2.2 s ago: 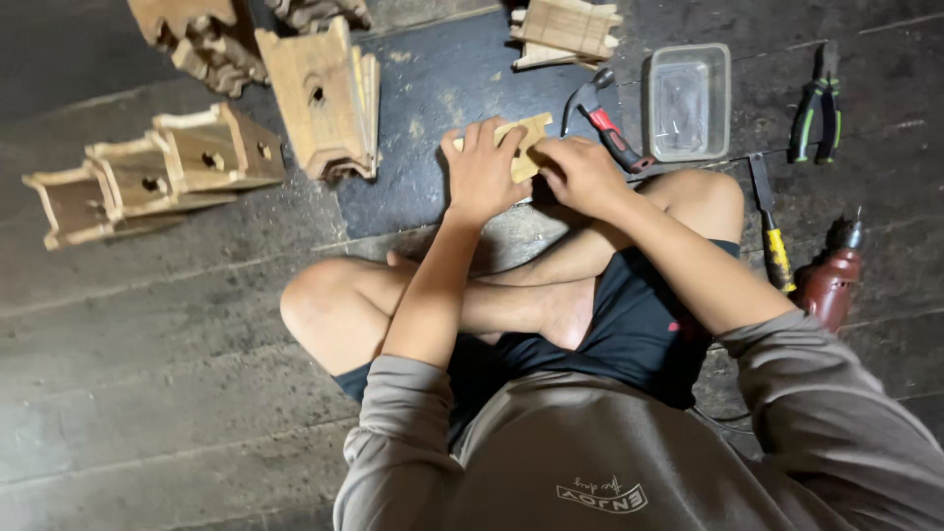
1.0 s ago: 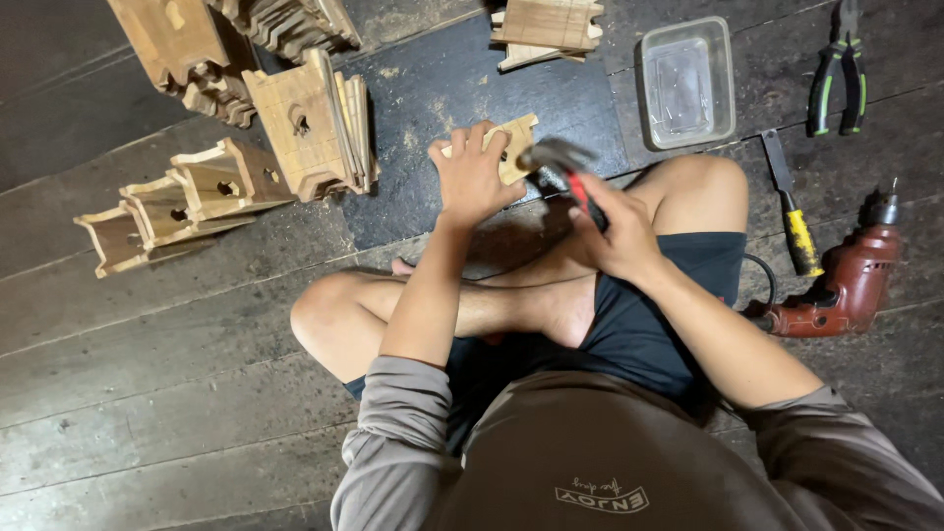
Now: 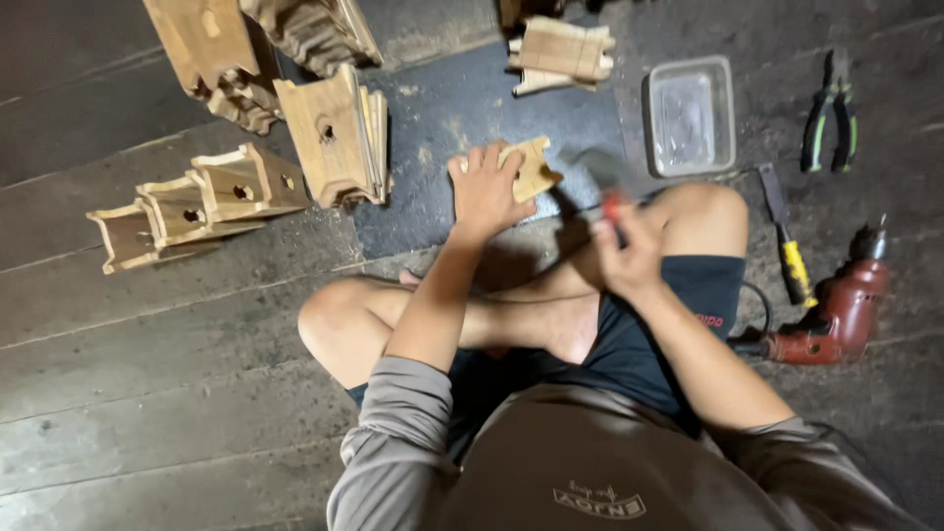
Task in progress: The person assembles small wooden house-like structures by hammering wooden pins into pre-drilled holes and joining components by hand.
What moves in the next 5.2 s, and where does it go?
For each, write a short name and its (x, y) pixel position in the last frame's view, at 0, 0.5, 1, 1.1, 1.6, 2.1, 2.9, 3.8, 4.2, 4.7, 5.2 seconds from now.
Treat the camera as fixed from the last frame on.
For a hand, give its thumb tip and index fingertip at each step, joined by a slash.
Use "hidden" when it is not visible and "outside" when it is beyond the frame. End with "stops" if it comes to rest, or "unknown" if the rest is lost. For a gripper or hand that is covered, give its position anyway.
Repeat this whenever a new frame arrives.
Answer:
small wooden house structure with keyhole cutout: (519, 171) (518, 172) (514, 170) (515, 171) (507, 201) (488, 187) (500, 190) (492, 195) (511, 184) stops
claw hammer with red and black handle: (611, 204) (600, 199) (575, 212) (583, 206) (594, 167) (580, 172) stops
left hand: (536, 205)/(518, 164) (534, 203)/(518, 164) (533, 202)/(518, 165) (532, 203)/(518, 165) (504, 233)/(534, 177) (526, 230)/(517, 182) (514, 228)/(485, 166) (510, 228)/(440, 191) (517, 216)/(491, 170) (517, 215)/(486, 179) (512, 212)/(479, 179)
right hand: (595, 224)/(602, 206) (590, 222)/(599, 191) (568, 230)/(574, 198) (579, 228)/(583, 198) (599, 194)/(599, 156) (587, 197)/(589, 172) (653, 139)/(661, 119) (643, 136)/(652, 124) (660, 113)/(662, 101) (607, 168)/(596, 159) (574, 171)/(571, 162)

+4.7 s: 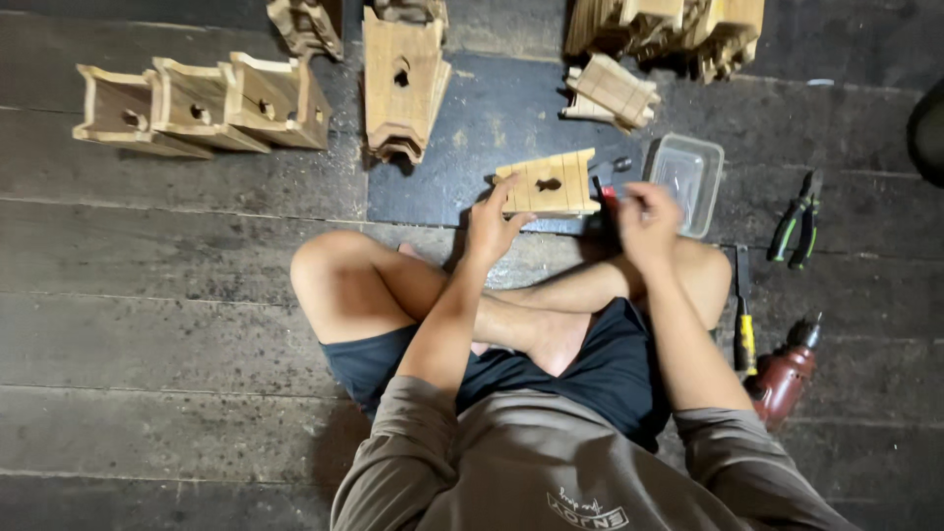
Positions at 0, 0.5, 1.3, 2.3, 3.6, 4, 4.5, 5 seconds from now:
left hand: (536, 218)/(519, 176) (534, 214)/(513, 173) (533, 170)/(512, 154) (536, 169)/(511, 151) (531, 157)/(517, 160) (530, 157)/(516, 161) (531, 157)/(515, 161) (528, 159)/(509, 152)
right hand: (630, 200)/(625, 188) (604, 192)/(605, 183) (583, 206)/(578, 191) (577, 209)/(568, 202) (571, 214)/(587, 209) (574, 210)/(579, 195) (575, 210)/(586, 211) (573, 212)/(586, 213)

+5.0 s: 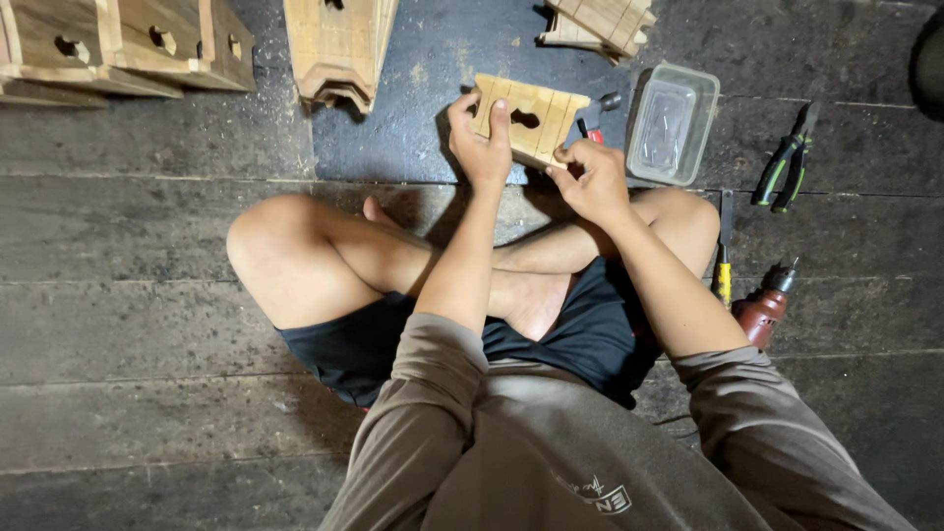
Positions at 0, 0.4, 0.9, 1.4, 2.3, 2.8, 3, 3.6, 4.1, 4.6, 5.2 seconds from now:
claw hammer with red and black handle: (594, 134) (594, 134) (597, 135) (630, 125) (590, 157) (599, 183) (605, 177) (579, 172) (575, 166) (577, 173) (587, 159)
left hand: (498, 105)/(476, 95) (503, 74)/(485, 96) (504, 72)/(489, 105) (502, 72)/(486, 105) (501, 72)/(486, 104) (501, 73)/(485, 103) (500, 75)/(483, 104) (505, 77)/(482, 102) (506, 73)/(486, 98) (465, 84)/(463, 93) (562, 150)/(491, 86)
right hand: (551, 167)/(566, 169) (546, 167)/(559, 168) (597, 156)/(604, 137) (621, 147)/(615, 116) (584, 188)/(577, 168) (587, 213)/(586, 211) (596, 210)/(598, 190) (567, 193)/(564, 188) (573, 185)/(568, 179) (574, 187)/(567, 177) (606, 146)/(613, 143)

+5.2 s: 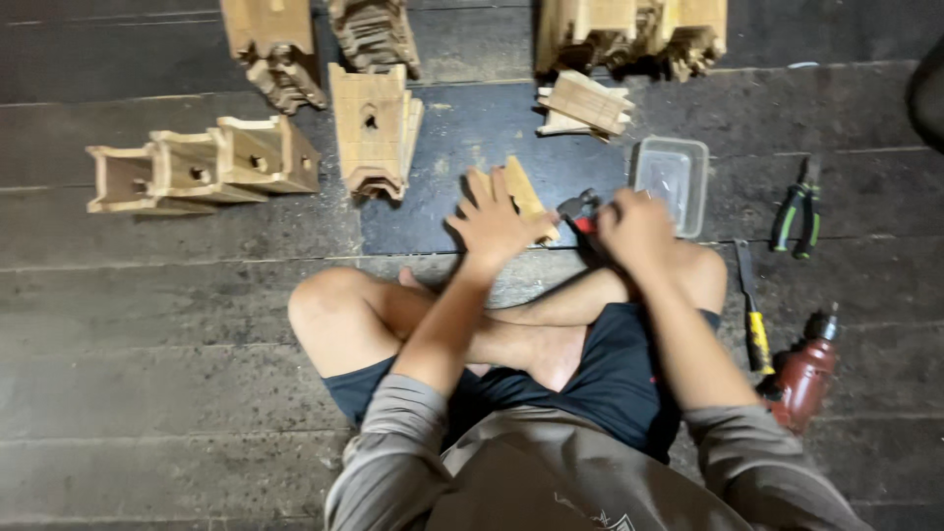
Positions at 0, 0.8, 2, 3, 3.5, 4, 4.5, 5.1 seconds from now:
left hand: (558, 216)/(496, 172) (510, 268)/(505, 206) (509, 265)/(503, 203) stops
right hand: (607, 211)/(614, 208) (640, 192)/(641, 181) (654, 168)/(672, 148) (664, 164)/(660, 159) (662, 175)/(659, 170) (659, 172)/(660, 162) (657, 169)/(657, 162) (538, 221)/(542, 219)

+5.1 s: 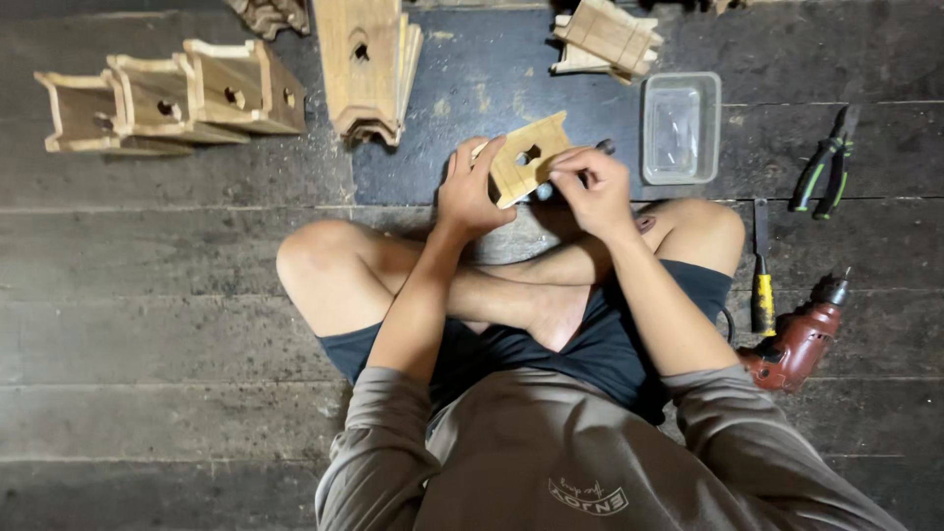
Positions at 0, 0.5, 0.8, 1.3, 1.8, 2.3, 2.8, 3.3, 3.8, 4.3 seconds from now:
claw hammer with red and black handle: (609, 168) (609, 168) (609, 168) (609, 168) (609, 168) (609, 168) (600, 178) (582, 201) (575, 193) (563, 195)
left hand: (513, 213)/(503, 142) (514, 213)/(506, 140) (515, 212)/(507, 142) (514, 212)/(507, 142) (516, 205)/(506, 141) (512, 194)/(520, 152) (517, 198)/(526, 155) (521, 193)/(523, 151) stops
right hand: (547, 170)/(552, 167) (527, 185)/(529, 187) (525, 184)/(526, 188) (523, 191)/(521, 193) (530, 193)/(508, 139) (528, 185)/(518, 147) (590, 210)/(611, 167) (566, 223)/(573, 201) (571, 212)/(567, 195) (558, 210)/(551, 205)

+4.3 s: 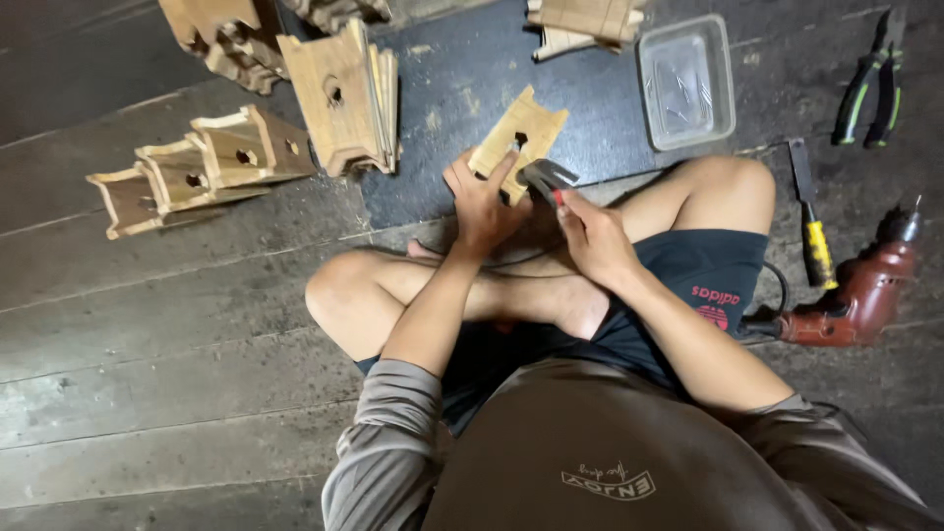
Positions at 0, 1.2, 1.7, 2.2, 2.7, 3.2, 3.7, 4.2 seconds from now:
claw hammer with red and black handle: (559, 196) (557, 204) (575, 200) (546, 242) stops
left hand: (524, 197)/(515, 153) (520, 192)/(512, 155) (493, 193)/(429, 145) (508, 188)/(437, 141) (508, 188)/(438, 141) (512, 187)/(441, 140) (503, 174)/(441, 137) (504, 171)/(448, 135)
right hand: (560, 209)/(553, 204) (571, 217)/(564, 227) (591, 220)/(590, 207) (653, 83)/(647, 77) (684, 100)/(685, 87) (699, 77)/(704, 71) (704, 83)/(697, 83) (539, 165)/(539, 163)

